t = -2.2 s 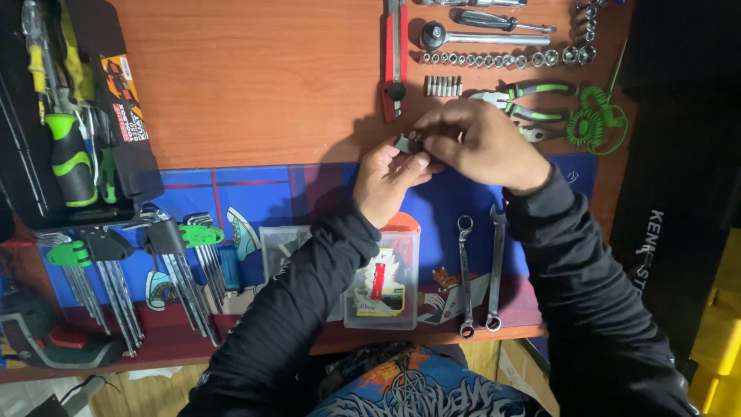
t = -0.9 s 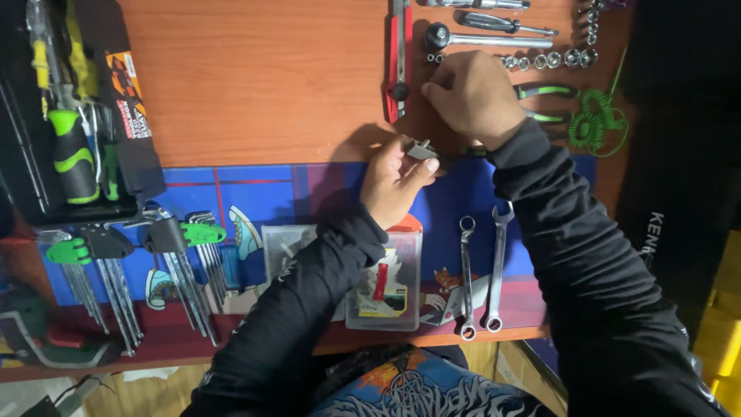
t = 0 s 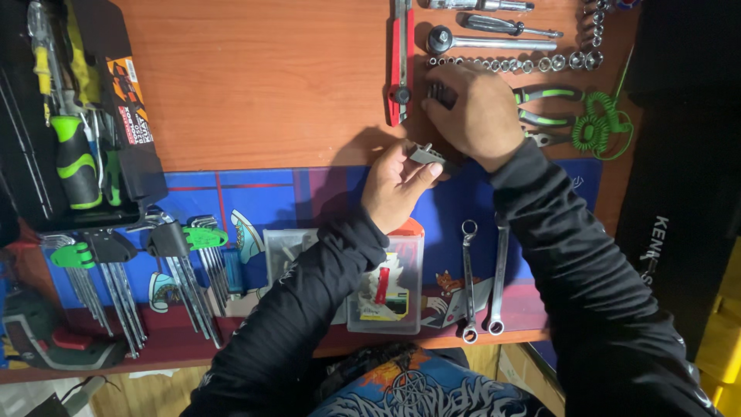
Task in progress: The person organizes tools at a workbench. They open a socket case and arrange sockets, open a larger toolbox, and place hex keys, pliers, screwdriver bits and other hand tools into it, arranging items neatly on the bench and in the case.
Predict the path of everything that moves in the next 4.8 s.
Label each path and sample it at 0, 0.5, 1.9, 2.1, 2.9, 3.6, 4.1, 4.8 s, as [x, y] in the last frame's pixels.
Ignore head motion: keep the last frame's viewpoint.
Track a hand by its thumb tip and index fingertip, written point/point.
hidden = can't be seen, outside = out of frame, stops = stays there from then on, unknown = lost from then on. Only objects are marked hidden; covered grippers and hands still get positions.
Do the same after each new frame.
gray bit holder strip: [426, 156] [414, 153] [423, 153] [423, 153] [417, 150] [441, 132] [449, 139] [456, 146]
small screwdriver bit: [428, 147] [421, 147] hidden hidden [455, 95] stops
left hand: [436, 167]/[430, 161] [429, 165]/[429, 154] [431, 163]/[428, 159] [431, 163]/[429, 159] [418, 156]/[418, 150] [414, 135]/[410, 127] [432, 156]/[422, 154] [449, 170]/[434, 163]
right hand: [426, 104]/[430, 75] [427, 155]/[419, 148] [430, 89]/[435, 77] [423, 103]/[425, 72] [448, 161]/[442, 143] [466, 148]/[469, 124] [477, 131]/[473, 112] [461, 121]/[454, 96]

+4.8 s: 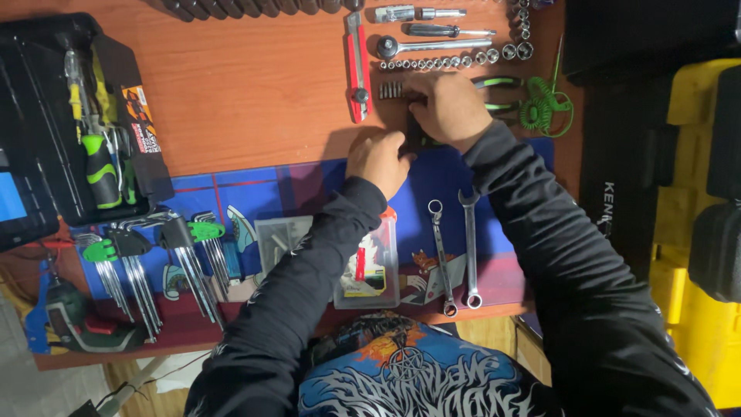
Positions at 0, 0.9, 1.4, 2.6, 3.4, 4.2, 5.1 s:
gray bit holder strip: [413, 131] [412, 116] stops
black toolbox with blue latches: [66, 125] [66, 125] [66, 125] outside [88, 125] [46, 123] [46, 123]
long metal driver shaft: hidden hidden hidden hidden [125, 155] [225, 154] [364, 149]
left hand: [413, 155]/[398, 150] [256, 199]/[251, 196] [144, 209]/[127, 213] [130, 202]/[86, 169] [174, 157]/[163, 136] [147, 124]/[147, 120] [129, 128]/[121, 129]
right hand: [415, 108]/[405, 87] [325, 196]/[324, 167] [166, 214]/[169, 194] [126, 135]/[105, 104] [138, 168]/[122, 149] [255, 188]/[250, 172] [398, 149]/[380, 136]

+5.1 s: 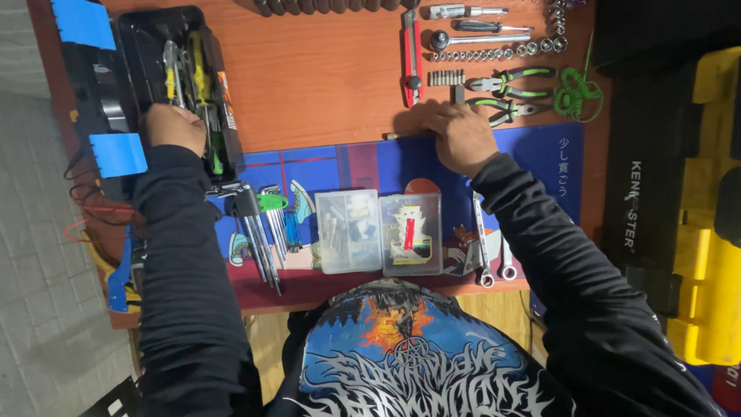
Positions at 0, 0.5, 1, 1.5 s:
long metal driver shaft: [411, 136] [414, 137] [419, 139] [440, 125]
blue and white precision screwdriver: hidden hidden [307, 88] [411, 101]
left hand: [196, 119]/[189, 119] [193, 114]/[182, 116] [299, 76]/[299, 77] [403, 99]/[402, 94]
right hand: [444, 135]/[427, 123] [443, 141]/[436, 110] [420, 143]/[418, 117] [423, 134]/[417, 124]

